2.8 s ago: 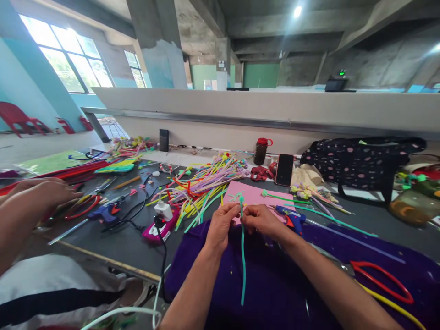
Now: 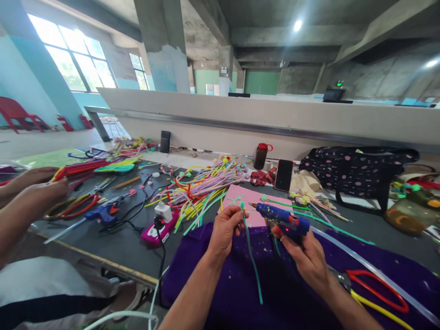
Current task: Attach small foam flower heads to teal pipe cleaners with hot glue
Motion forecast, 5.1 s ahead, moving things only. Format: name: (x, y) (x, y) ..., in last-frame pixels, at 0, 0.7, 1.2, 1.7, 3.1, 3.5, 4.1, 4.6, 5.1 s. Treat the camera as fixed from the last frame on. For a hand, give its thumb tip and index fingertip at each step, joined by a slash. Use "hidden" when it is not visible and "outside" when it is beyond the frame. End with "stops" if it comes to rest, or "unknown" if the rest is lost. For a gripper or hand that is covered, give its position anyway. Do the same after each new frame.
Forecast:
teal pipe cleaner with bud tip: (251, 253) (250, 255) (250, 255) (249, 256) (246, 250) (242, 245) (237, 250) (236, 249) (241, 251)
blue hot glue gun: (285, 221) (285, 221) (284, 221) (285, 222) (287, 212) (287, 220) (291, 218) stops
left hand: (244, 213)/(243, 214) (246, 215)/(246, 217) (246, 216)/(246, 216) (247, 215)/(246, 216) (242, 210)/(241, 212) (235, 208)/(234, 209) (240, 211)/(239, 213) (240, 211)/(239, 214) (243, 211)/(243, 214)
right hand: (285, 240)/(278, 229) (286, 241)/(279, 235) (284, 243)/(280, 234) (285, 243)/(280, 237) (291, 217)/(290, 219) (297, 220)/(299, 227) (256, 224)/(248, 224) (252, 216)/(251, 218) (251, 214)/(250, 211)

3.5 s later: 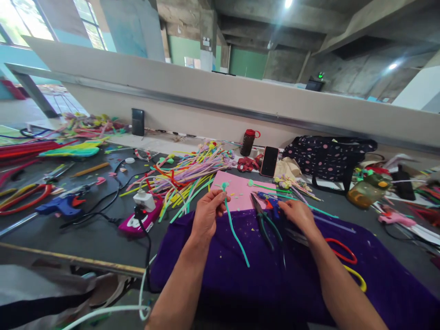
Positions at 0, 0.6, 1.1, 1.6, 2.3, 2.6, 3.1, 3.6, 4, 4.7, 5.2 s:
teal pipe cleaner with bud tip: (232, 228) (228, 233) (227, 233) (232, 234) (233, 233) (230, 236) (229, 236) (230, 237) (231, 241) (231, 241) (229, 247)
left hand: (226, 194)/(224, 195) (231, 197)/(229, 199) (230, 196)/(229, 199) (233, 196)/(233, 200) (231, 196)/(228, 196) (231, 198)/(228, 197) (232, 198)/(229, 198) (234, 199)/(230, 197) (232, 199)/(229, 195) (231, 199)/(233, 199) (234, 202)/(236, 204)
right hand: (280, 203)/(282, 208) (244, 209)/(236, 209) (240, 201)/(239, 203) (241, 199)/(240, 196) (241, 195)/(237, 193) (238, 198)/(235, 197) (236, 200)/(237, 202) (238, 201)/(237, 203) (245, 194)/(241, 189) (246, 194)/(246, 192) (245, 192)/(245, 194)

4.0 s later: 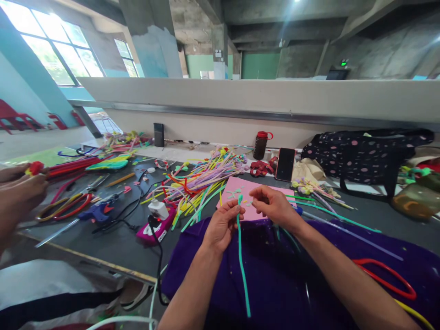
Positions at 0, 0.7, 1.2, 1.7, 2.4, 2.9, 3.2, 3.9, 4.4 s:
teal pipe cleaner with bud tip: (241, 257) (240, 256) (238, 263) (235, 265) (235, 266) (232, 266) (232, 263) (246, 255) (244, 255)
left hand: (241, 208)/(238, 203) (240, 209)/(242, 208) (244, 212)/(246, 214) (244, 212)/(246, 215) (245, 213)/(246, 216) (244, 213)/(247, 216) (242, 211)/(245, 214) (243, 209)/(245, 209) (245, 209)/(246, 208)
right hand: (255, 203)/(250, 197) (256, 203)/(256, 202) (255, 202)/(254, 203) (253, 205)/(255, 206) (250, 206)/(251, 206) (249, 205)/(249, 204) (255, 196)/(255, 195) (248, 205)/(249, 205) (248, 204)/(249, 210)

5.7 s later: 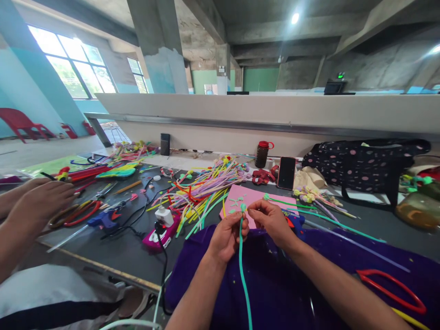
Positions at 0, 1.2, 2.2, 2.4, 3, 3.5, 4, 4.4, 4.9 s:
teal pipe cleaner with bud tip: (241, 266) (246, 262) (244, 262) (244, 262) (240, 264) (239, 265) (232, 269) (234, 264) (233, 264)
left hand: (242, 215)/(245, 217) (246, 215)/(248, 216) (248, 218)/(249, 220) (247, 217)/(249, 219) (244, 216)/(246, 218) (245, 218)/(247, 221) (250, 220)/(253, 227) (253, 220)/(249, 215) (248, 216)/(246, 216)
right hand: (251, 212)/(250, 213) (252, 210)/(253, 214) (251, 210)/(251, 216) (252, 210)/(250, 214) (247, 221)/(244, 214) (250, 222)/(246, 215) (254, 220)/(247, 213) (253, 219)/(249, 214) (254, 216)/(250, 211)

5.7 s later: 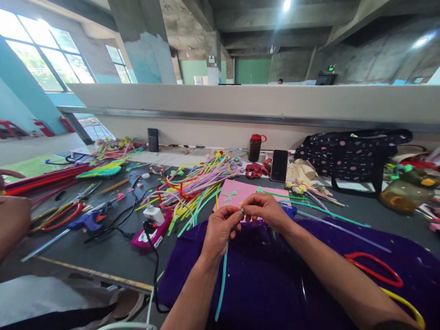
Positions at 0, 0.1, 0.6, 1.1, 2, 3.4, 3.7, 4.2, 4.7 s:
teal pipe cleaner with bud tip: (225, 262) (225, 262) (227, 261) (224, 261) (222, 263) (223, 262) (223, 261) (221, 268) (220, 270)

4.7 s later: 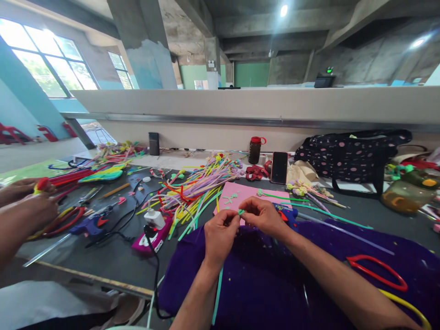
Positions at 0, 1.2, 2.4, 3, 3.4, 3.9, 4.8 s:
teal pipe cleaner with bud tip: (221, 274) (221, 271) (223, 266) (219, 278) (218, 282) (217, 287) (220, 266)

